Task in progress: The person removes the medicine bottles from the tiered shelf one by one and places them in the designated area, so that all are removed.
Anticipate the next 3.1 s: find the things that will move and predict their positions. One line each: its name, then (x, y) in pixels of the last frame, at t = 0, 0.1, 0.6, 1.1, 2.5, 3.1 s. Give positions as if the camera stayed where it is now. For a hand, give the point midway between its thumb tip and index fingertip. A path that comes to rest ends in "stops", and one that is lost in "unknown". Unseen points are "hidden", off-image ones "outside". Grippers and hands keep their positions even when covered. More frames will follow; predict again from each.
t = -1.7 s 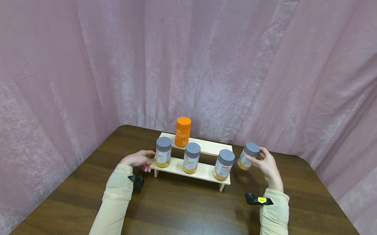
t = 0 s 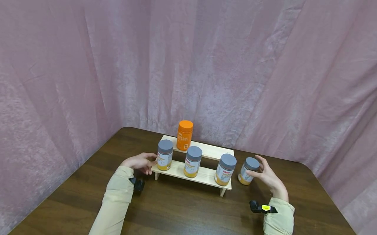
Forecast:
right hand: (249, 162) (250, 161) (250, 157) (251, 149) (201, 136) (191, 128)

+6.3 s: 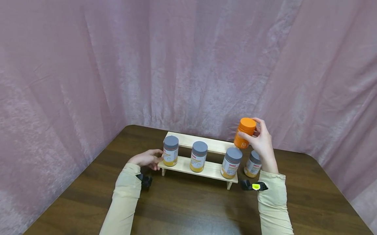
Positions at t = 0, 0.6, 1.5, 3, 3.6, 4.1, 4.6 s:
orange medicine bottle: (244, 133) (255, 141) (282, 148) (282, 169) stops
right hand: (243, 125) (253, 131) (278, 138) (279, 162) (277, 161) (279, 160) (284, 155)

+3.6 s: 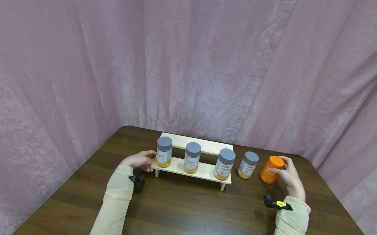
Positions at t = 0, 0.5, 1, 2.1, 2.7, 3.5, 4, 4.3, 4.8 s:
right hand: (271, 163) (273, 162) (277, 156) (276, 148) (263, 146) (247, 143) (237, 143) (230, 144) (223, 150)

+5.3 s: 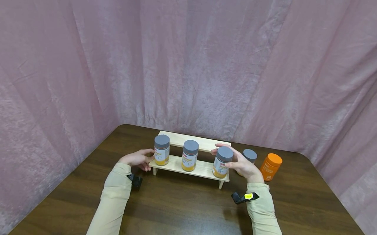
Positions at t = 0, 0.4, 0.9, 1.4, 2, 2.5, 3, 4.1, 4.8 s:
grey-lidded medicine bottle: (223, 162) (222, 162) (223, 161) (231, 156) (244, 157) (257, 154) (267, 152) (294, 160) (293, 167)
right hand: (217, 155) (216, 158) (218, 156) (226, 152) (239, 152) (251, 148) (264, 146) (291, 156) (290, 161)

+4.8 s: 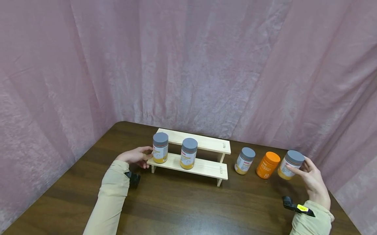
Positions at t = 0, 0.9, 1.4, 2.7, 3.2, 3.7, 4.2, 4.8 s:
right hand: (288, 159) (284, 163) (284, 161) (297, 150) (281, 143) (255, 139) (232, 141) (213, 146)

